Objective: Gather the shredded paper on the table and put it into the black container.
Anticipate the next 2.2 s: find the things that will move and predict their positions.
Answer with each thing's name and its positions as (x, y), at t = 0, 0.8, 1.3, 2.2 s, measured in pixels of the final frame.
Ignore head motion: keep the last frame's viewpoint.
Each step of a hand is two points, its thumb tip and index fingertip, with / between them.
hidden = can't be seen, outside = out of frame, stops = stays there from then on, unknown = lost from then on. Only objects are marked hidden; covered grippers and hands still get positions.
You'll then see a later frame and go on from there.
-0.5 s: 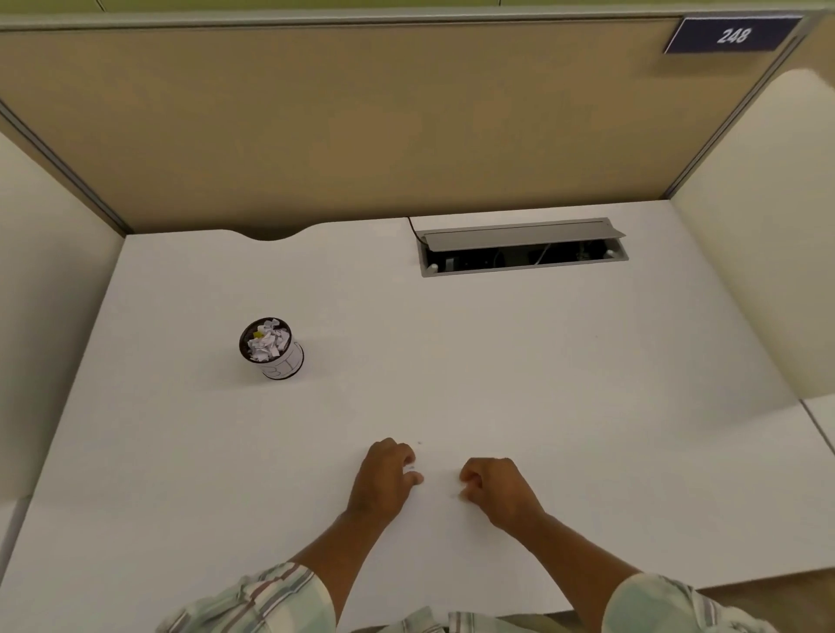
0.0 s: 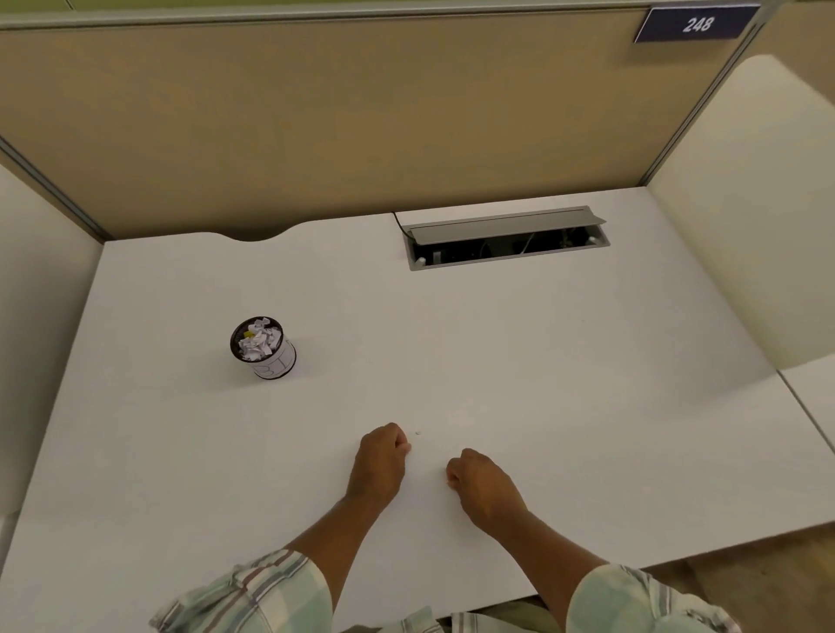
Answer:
left hand: (401, 445)/(401, 454) (402, 429)/(411, 434) (286, 384)/(293, 388) (221, 335)/(224, 344)
right hand: (461, 478)/(457, 486) (463, 458)/(456, 465) (359, 376)/(350, 385) (276, 323)/(264, 328)

